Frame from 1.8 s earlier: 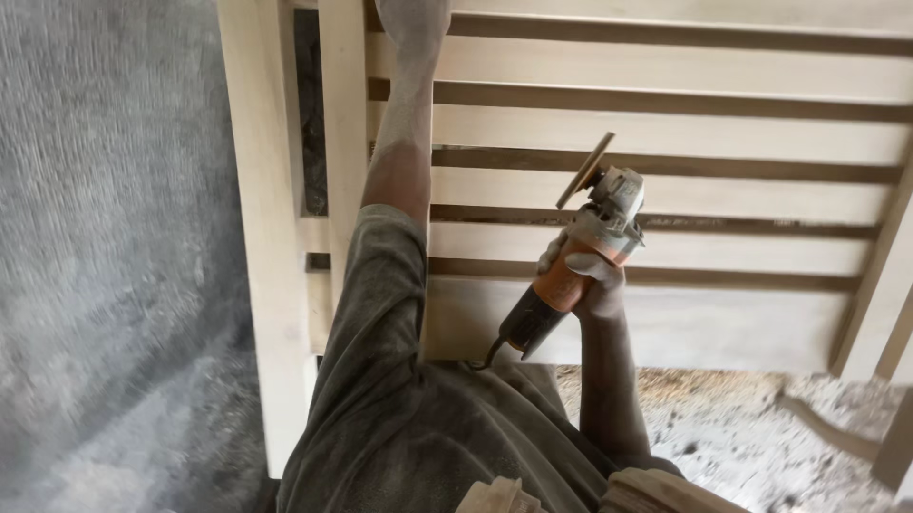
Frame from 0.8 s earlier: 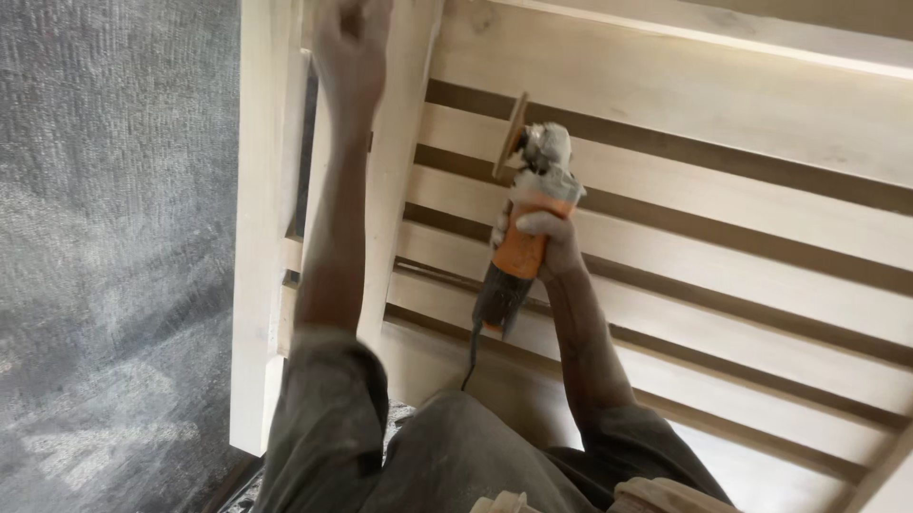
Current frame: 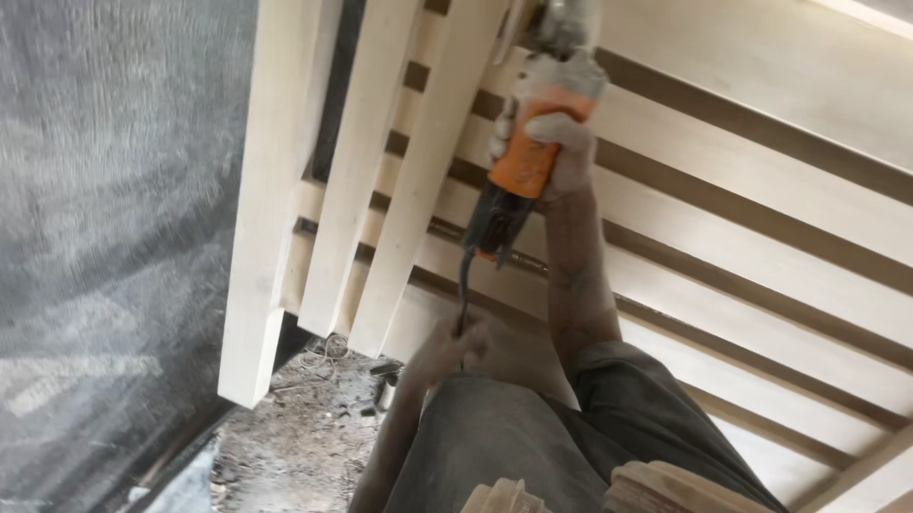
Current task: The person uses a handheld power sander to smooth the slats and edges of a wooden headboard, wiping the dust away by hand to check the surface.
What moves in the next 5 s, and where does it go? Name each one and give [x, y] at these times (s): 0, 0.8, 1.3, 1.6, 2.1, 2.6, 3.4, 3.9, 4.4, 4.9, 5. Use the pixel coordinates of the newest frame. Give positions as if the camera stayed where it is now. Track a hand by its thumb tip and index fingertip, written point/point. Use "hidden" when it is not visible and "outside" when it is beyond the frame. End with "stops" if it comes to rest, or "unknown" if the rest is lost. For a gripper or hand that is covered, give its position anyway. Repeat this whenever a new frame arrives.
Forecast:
orange and black corded disc sander: [536, 135] [610, 136] [550, 139] [549, 129] [528, 134] [530, 130] [529, 131] [536, 128] [547, 103] [605, 160] [598, 170]
left hand: [485, 323]/[483, 329] [446, 290]/[446, 282] [554, 210]/[525, 194] [549, 203]/[527, 191] [535, 202]/[516, 195] [536, 197]/[519, 198] [535, 199]/[520, 196] [542, 191]/[529, 184] [548, 166]/[533, 165] [476, 366]/[466, 355] [466, 385]/[458, 376]
right hand: [538, 133]/[513, 107] [620, 114]/[604, 90] [552, 120]/[534, 105] [549, 111]/[529, 98] [527, 112]/[509, 103] [530, 108]/[513, 99] [527, 113]/[514, 102] [534, 108]/[519, 98] [545, 77]/[529, 70] [611, 138]/[583, 120] [608, 156]/[580, 137]

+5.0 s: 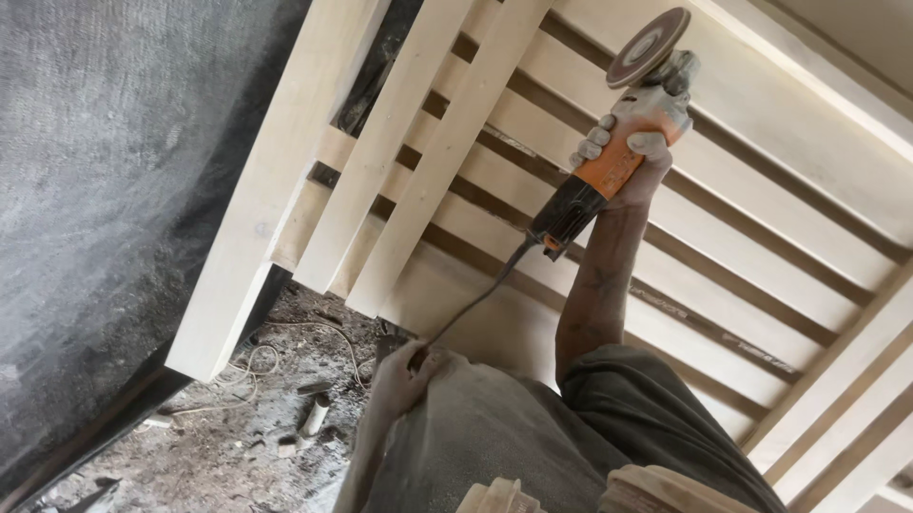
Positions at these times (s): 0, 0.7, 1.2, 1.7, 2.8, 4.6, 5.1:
orange and black corded disc sander: [621, 154] [650, 222] [696, 210] [762, 132] [760, 129] hidden hidden
left hand: [439, 354]/[429, 345] [529, 296]/[533, 320] [589, 243]/[583, 260] [696, 112]/[669, 131] [696, 122]/[673, 161] [577, 230]/[570, 221] [571, 235]/[564, 235]
right hand: [635, 140]/[609, 119] [665, 202]/[644, 182] [712, 189]/[690, 171] [788, 110]/[770, 96] [796, 112]/[776, 101] unknown

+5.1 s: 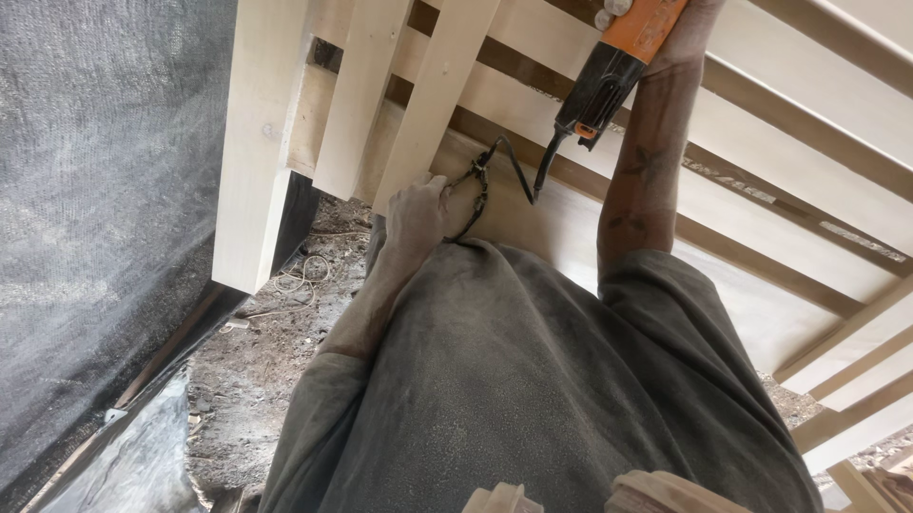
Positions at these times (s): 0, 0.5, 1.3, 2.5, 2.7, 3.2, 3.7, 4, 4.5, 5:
left hand: [447, 187]/[444, 188] [452, 161]/[452, 151] [629, 22]/[609, 10] [645, 9]/outside [645, 13]/outside [660, 1]/outside [641, 4]/outside [614, 21]/outside [587, 38]/[570, 14] [585, 54]/[567, 46]

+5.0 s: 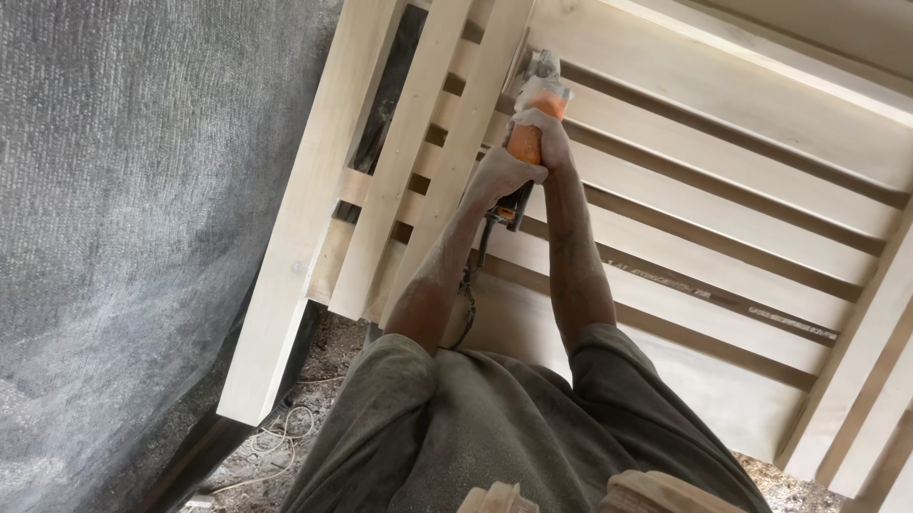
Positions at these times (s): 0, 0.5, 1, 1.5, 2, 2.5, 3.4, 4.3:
orange and black corded disc sander: [528, 138] [533, 146] [536, 152] [535, 158] [540, 167] [536, 176] [528, 184] [517, 189]
left hand: [542, 177]/[528, 172] [545, 184]/[529, 177] [548, 190]/[534, 179] [547, 195]/[533, 192] [550, 205]/[533, 195] [545, 212]/[527, 212] [541, 221]/[521, 212] [529, 224]/[509, 201]
right hand: [521, 116]/[517, 109] [527, 124]/[522, 117] [531, 130]/[528, 124] [532, 136]/[529, 129] [537, 148]/[534, 141] [534, 156]/[529, 151] [526, 165]/[522, 160] [515, 171]/[511, 163]

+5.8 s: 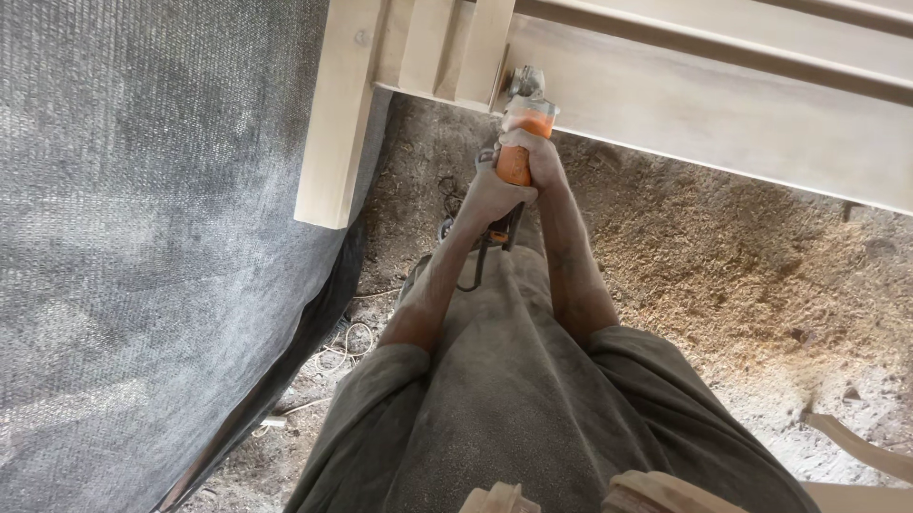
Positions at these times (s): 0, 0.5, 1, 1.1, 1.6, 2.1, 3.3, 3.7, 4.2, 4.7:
orange and black corded disc sander: [516, 155] [515, 155] [517, 135] [519, 133] [526, 117] [548, 69] outside outside outside outside
left hand: [533, 192]/[505, 171] [531, 194]/[508, 167] [531, 176]/[516, 176] [531, 174]/[518, 174] [539, 160]/[523, 162] [558, 116]/[545, 109] [592, 44]/[576, 47] [601, 42]/[585, 39] [609, 24]/[595, 28] outside
right hand: [508, 137]/[505, 130] [506, 137]/[503, 130] [511, 115]/[509, 108] [513, 113]/[510, 104] [521, 98]/[516, 91] [547, 45]/[542, 41] outside outside outside outside

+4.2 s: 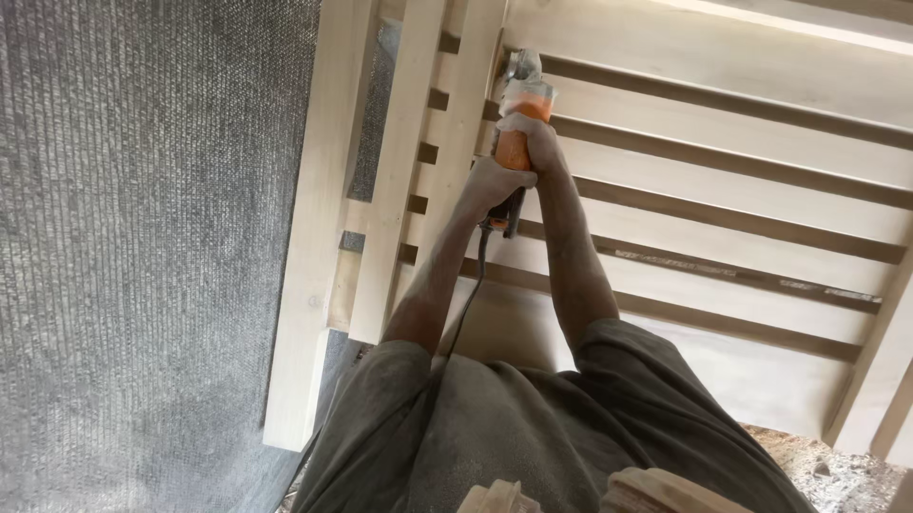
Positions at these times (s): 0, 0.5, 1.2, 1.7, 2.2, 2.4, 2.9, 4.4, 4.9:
orange and black corded disc sander: [515, 141] [504, 108] [538, 135] [551, 189] [558, 204] [569, 216] [581, 249] [470, 311] [467, 312]
left hand: [532, 181]/[521, 183] [524, 151]/[513, 152] [468, 115]/[451, 98] [432, 25]/outside [420, 198]/[412, 154] [421, 246]/[412, 208] [429, 229]/[417, 197] [490, 350]/[478, 346] [486, 351]/[476, 348]
right hand: [506, 122]/[503, 113] [496, 88]/[493, 77] [539, 115]/[532, 97] [555, 173]/[544, 156] [564, 183]/[551, 167] [578, 197]/[562, 179] [589, 233]/[571, 215] [460, 299]/[456, 294] [457, 300]/[453, 293]

